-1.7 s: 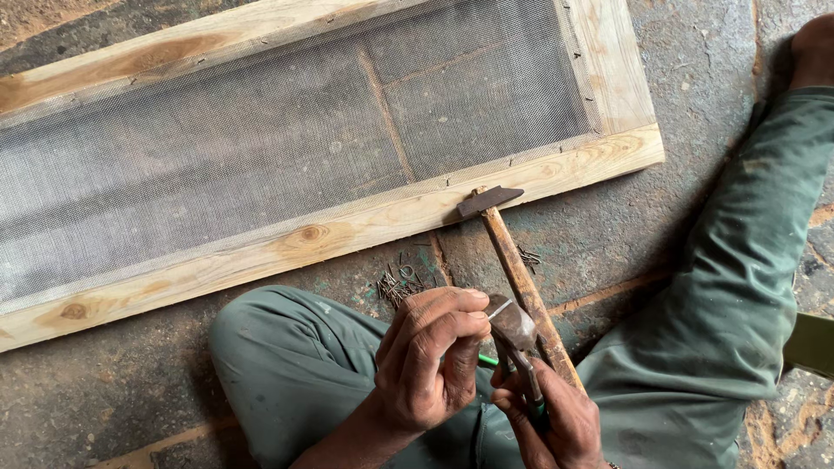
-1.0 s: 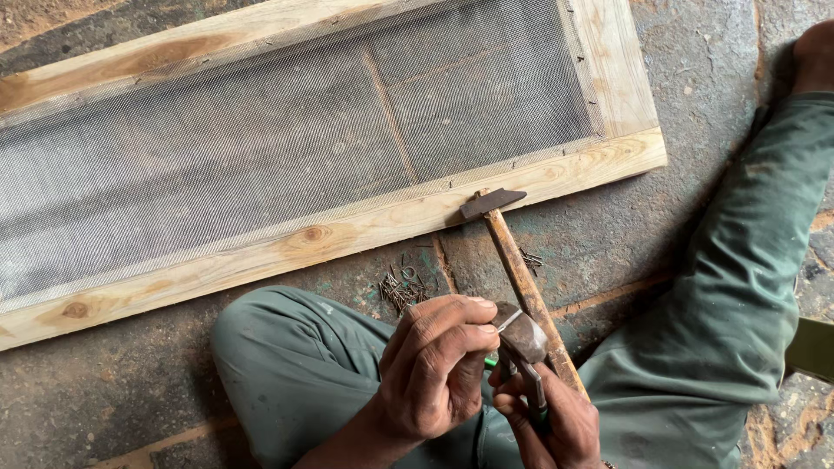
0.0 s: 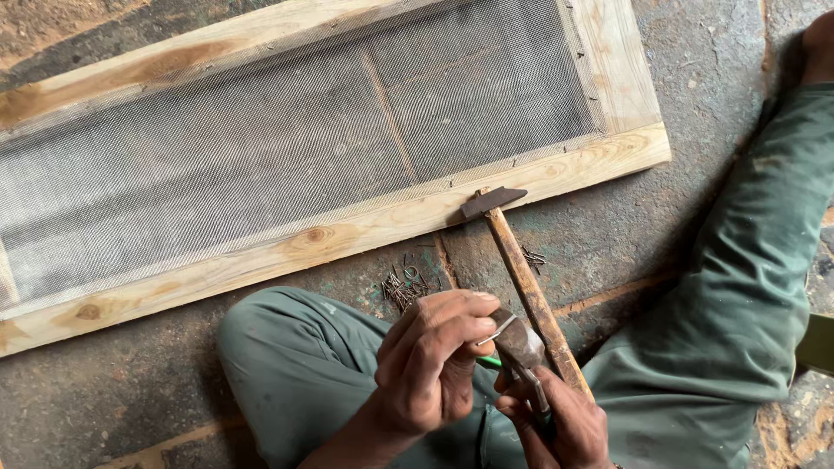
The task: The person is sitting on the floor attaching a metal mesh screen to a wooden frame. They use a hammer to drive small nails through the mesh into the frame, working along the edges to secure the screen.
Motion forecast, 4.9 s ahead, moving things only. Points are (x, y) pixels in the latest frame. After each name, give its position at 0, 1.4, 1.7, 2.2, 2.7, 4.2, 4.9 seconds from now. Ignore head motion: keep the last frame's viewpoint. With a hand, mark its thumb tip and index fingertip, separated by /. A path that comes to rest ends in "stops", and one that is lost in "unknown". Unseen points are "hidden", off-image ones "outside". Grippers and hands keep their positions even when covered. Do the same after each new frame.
small nail: (487, 340) (505, 330) (513, 334) (514, 341) (516, 347) (497, 335) (496, 333)
left hand: (492, 337)/(483, 319) (489, 327)/(490, 313) (503, 339)/(496, 316) (507, 351)/(501, 329) (513, 362)/(506, 339) (478, 327)/(479, 319) (485, 327)/(481, 315)
right hand: (499, 397)/(510, 379) (502, 391)/(522, 361) (501, 390)/(520, 363) (500, 392)/(519, 365) (503, 390)/(524, 367) (515, 389)/(528, 374) (512, 403)/(518, 378)

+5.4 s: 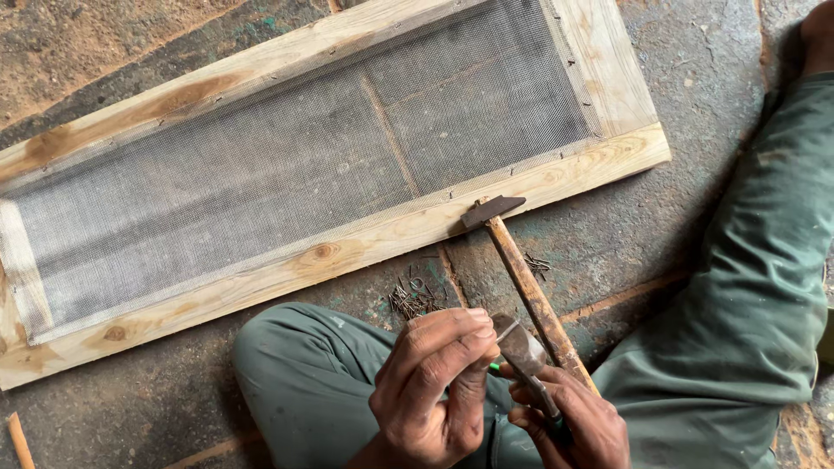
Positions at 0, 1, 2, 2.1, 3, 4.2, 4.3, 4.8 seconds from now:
wooden-handled hammer: (526, 284) (526, 284) (526, 284) (526, 284) (526, 284) (553, 261) (558, 252) (526, 262)
green-handled pincers: (537, 384) (545, 396) (554, 386) (555, 388) (545, 408) (410, 250) stops
small nail: hidden hidden (512, 373) (516, 378) hidden hidden (463, 217) (463, 217)
left hand: (494, 347)/(485, 329) (505, 374)/(499, 353) (507, 387)/(501, 372) (512, 393)/(503, 377) (496, 377)/(495, 360) (414, 255)/(408, 238) (407, 256)/(403, 241) (406, 258)/(403, 237)
right hand: (507, 411)/(521, 389) (518, 393)/(540, 368) (560, 381)/(563, 362) (559, 381)/(564, 361) (508, 411)/(534, 403) (556, 312)/(576, 269) (564, 311)/(584, 269) (551, 305)/(543, 268)

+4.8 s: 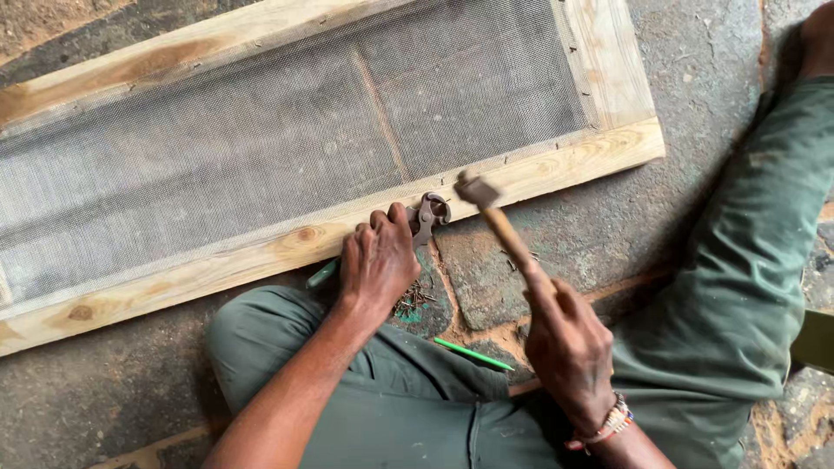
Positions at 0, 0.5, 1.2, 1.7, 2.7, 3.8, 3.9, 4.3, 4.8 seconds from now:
wooden-handled hammer: (519, 254) (533, 253) (641, 255) (637, 256) (581, 250) (585, 249) (584, 248) (453, 175) (437, 144)
green-handled pincers: (395, 240) (393, 241) (538, 309) (530, 320) stops
left hand: (393, 244)/(391, 222) (393, 249)/(386, 220) (541, 307)/(517, 290) (451, 224)/(457, 215) (377, 191)/(377, 180) (365, 198)/(368, 181) (369, 196)/(362, 182) (379, 195)/(357, 180) (381, 198)/(354, 174)
right hand: (538, 297)/(533, 260) (535, 301)/(558, 253) (609, 278)/(631, 255) (600, 275)/(625, 250) (568, 284)/(593, 255) (575, 285)/(596, 256) (575, 288)/(600, 255) (509, 207)/(491, 172) (481, 153)/(458, 134)

